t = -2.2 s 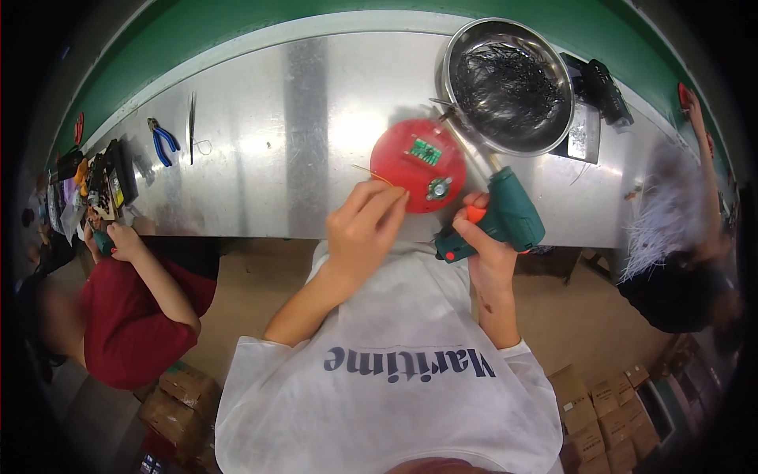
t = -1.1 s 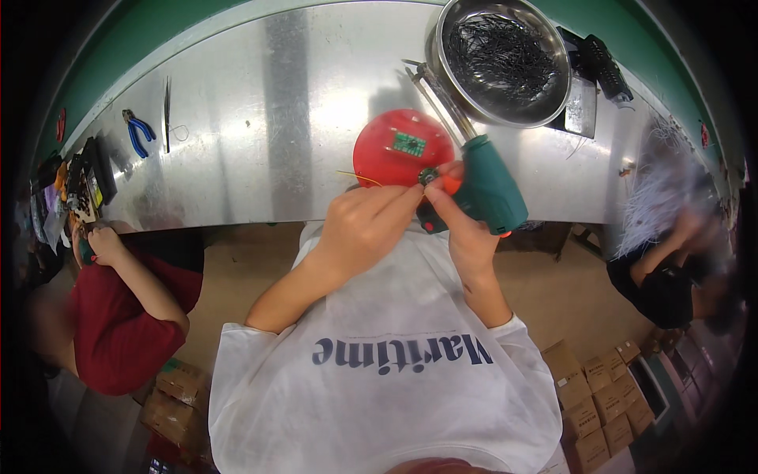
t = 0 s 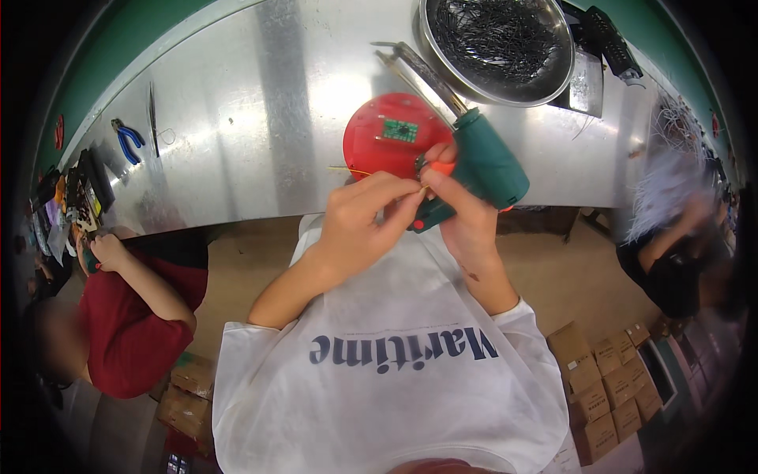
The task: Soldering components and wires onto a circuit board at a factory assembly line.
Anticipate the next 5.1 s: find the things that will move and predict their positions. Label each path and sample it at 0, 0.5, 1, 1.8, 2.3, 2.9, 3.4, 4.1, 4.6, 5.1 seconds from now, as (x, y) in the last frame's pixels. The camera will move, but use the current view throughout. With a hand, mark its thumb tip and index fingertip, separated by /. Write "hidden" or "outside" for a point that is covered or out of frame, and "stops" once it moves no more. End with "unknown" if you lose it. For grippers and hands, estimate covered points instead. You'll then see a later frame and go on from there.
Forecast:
green soldering gun: (483, 152) (487, 155) (512, 216) (505, 223) (502, 229) (523, 213) (613, 270) (549, 206) (564, 200) (554, 211)
red disc with circuit board: (394, 140) (396, 143) (402, 148) (403, 149) (403, 148) (396, 152) (374, 151) (378, 129) outside outside
red disc with circuit board: (59, 132) (59, 132) (59, 132) (59, 132) (59, 132) (59, 132) (59, 132) (59, 132) (59, 132) (109, 61)
left hand: (411, 194)/(418, 186) (410, 195)/(415, 184) (395, 155)/(394, 149) (394, 154)/(392, 148) (393, 154)/(393, 149) (391, 156)/(391, 152) (377, 155)/(374, 152) (410, 131)/(390, 84) (153, 30)/(134, 36) (116, 59)/(113, 57)
right hand: (433, 177)/(444, 153) (437, 178)/(449, 153) (483, 227)/(484, 212) (473, 234)/(481, 222) (471, 233)/(478, 224) (499, 222)/(494, 208) (602, 248)/(605, 234) (537, 204)/(519, 186) (557, 205)/(542, 191) (549, 213)/(535, 200)

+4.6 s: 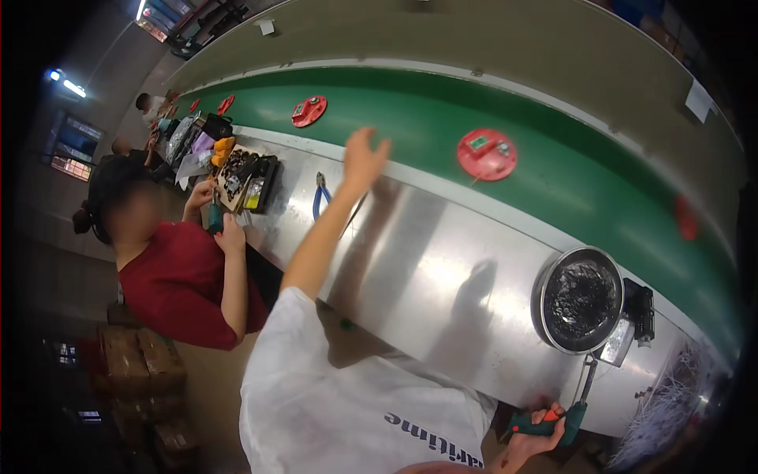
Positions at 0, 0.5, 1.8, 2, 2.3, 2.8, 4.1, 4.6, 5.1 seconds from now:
green soldering gun: (571, 418) (560, 424) (562, 417) (562, 419) (564, 420) (547, 390) (539, 379) (529, 371) (533, 370)
red disc with circuit board: (309, 111) (324, 112) (493, 336) (493, 336) (493, 336) (493, 336) (494, 335) (485, 344) (485, 346)
left hand: (387, 141)/(371, 128) (329, 110)/(327, 104) (582, 311)/(590, 307) (581, 301)/(586, 298) (588, 308)/(594, 305) (492, 386)/(499, 380) (485, 358)/(486, 355) (473, 371)/(485, 365) (478, 376)/(486, 370)
right hand: (564, 421)/(559, 409) (556, 423)/(551, 413) (551, 418)/(548, 408) (552, 418)/(549, 408) (553, 420)/(550, 409) (513, 390)/(532, 375) (501, 382)/(524, 365) (491, 375)/(510, 359) (496, 373)/(512, 361)

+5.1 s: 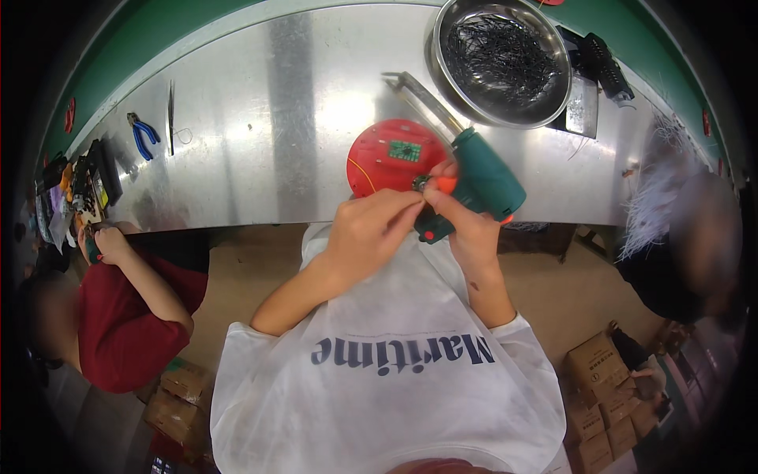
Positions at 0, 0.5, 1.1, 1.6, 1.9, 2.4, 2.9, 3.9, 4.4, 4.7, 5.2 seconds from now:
green soldering gun: (482, 171) (478, 168) (495, 179) (507, 231) (507, 233) (505, 235) (501, 240) (538, 223) (600, 239) (547, 209) (561, 214)
red disc with circuit board: (397, 164) (394, 162) (396, 166) (400, 167) (400, 167) (401, 169) (400, 169) (389, 172) (375, 164) (322, 47) outside
left hand: (412, 207)/(418, 194) (413, 209)/(417, 199) (401, 196)/(405, 183) (400, 172)/(398, 167) (399, 171)/(398, 165) (398, 170)/(398, 165) (400, 172)/(400, 168) (393, 171)/(390, 166) (416, 168)/(403, 125) (350, 20)/outside (161, 38)/(148, 42)
right hand: (433, 192)/(446, 168) (433, 193)/(442, 169) (455, 190)/(459, 177) (475, 241)/(478, 226) (475, 247)/(480, 226) (472, 247)/(477, 233) (472, 245)/(478, 233) (519, 228)/(514, 212) (582, 217)/(579, 209) (536, 206)/(521, 193) (553, 216)/(540, 205)

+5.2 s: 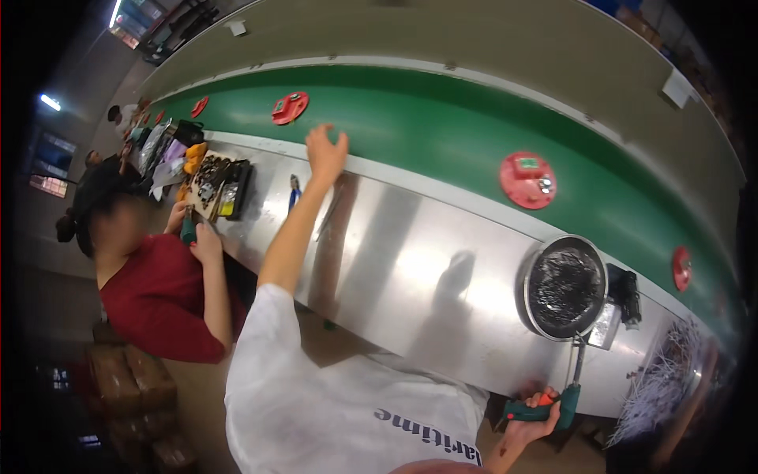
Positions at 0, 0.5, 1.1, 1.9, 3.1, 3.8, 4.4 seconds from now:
green soldering gun: (566, 403) (558, 406) (559, 404) hidden hidden (559, 402) (542, 378)
red disc with circuit board: (290, 108) (285, 107) (479, 328) (484, 335) stops
short black wire: hidden hidden hidden hidden hidden (549, 296) (492, 381)
left hand: (345, 133)/(333, 126) (286, 100)/(274, 98) (459, 319)/(484, 308) (550, 277)/(555, 273) (544, 276)/(544, 272) (545, 299)/(550, 289) (483, 383)/(485, 379)

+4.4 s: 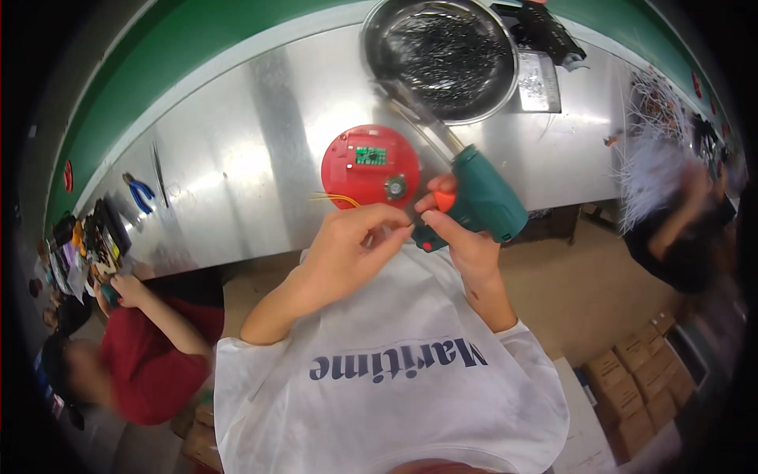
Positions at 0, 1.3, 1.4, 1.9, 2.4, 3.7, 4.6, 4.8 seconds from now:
green soldering gun: (482, 188) (489, 201) (485, 196) (450, 179) (450, 182) (488, 205) (492, 235) (489, 235)
red disc with circuit board: (370, 171) (370, 171) (371, 172) (374, 178) (374, 177) (383, 182) stops
short black wire: (415, 224) (418, 245) (417, 241) hidden hidden hidden hidden hidden
left hand: (402, 233)/(403, 226) (359, 204)/(354, 203) (366, 204)/(362, 200) (381, 222)/(384, 205) (393, 231)/(396, 216) (377, 197)/(377, 188) (377, 187)/(376, 184) (376, 187)/(375, 184)
right hand: (431, 217)/(445, 177) (436, 228)/(451, 196) (434, 227)/(445, 194) (401, 210)/(415, 176) (403, 208)/(412, 180) (452, 218)/(453, 201) (464, 244)/(469, 230) (462, 240)/(467, 230)

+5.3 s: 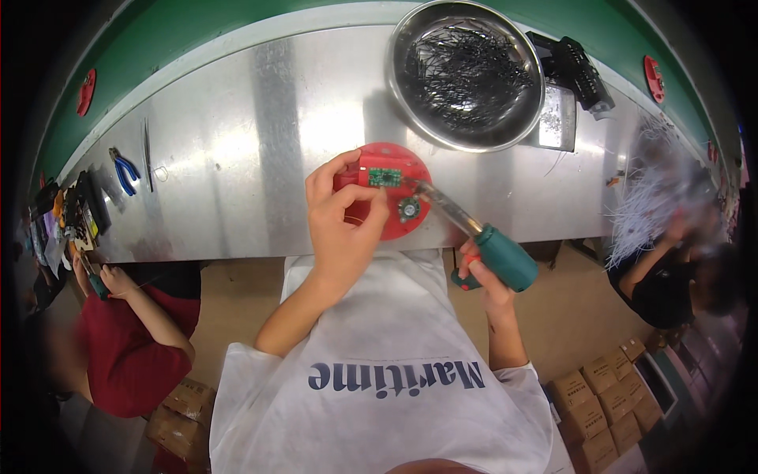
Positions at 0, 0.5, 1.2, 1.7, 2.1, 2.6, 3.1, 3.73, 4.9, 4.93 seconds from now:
green soldering gun: (500, 254) (513, 246) (515, 241) (523, 237) (525, 245) (524, 243) (524, 241) (520, 235) (492, 218) (491, 217)
red disc with circuit board: (383, 191) (385, 192) (380, 190) outside outside outside outside outside hidden hidden
red disc with circuit board: (86, 91) (86, 91) (86, 91) (86, 91) (117, 67) (291, 124) (400, 182) (400, 182) (376, 174) (376, 174)
left hand: (378, 196)/(377, 195) (379, 198)/(377, 197) (395, 201)/(377, 160) (169, 25)/(130, 33) (107, 69)/(92, 71) (282, 122)/(297, 93) (433, 103)/(426, 94) (441, 187)/(451, 173) (355, 227)/(365, 213) (357, 222)/(366, 210)
right hand: (470, 267)/(470, 249) (488, 257)/(482, 240) (496, 253)/(489, 230) (505, 241)/(498, 225) (511, 248)/(504, 229) (510, 251)/(502, 230) (510, 249)/(497, 235) (494, 237)/(489, 225) (435, 237)/(458, 209) (433, 236)/(456, 208)

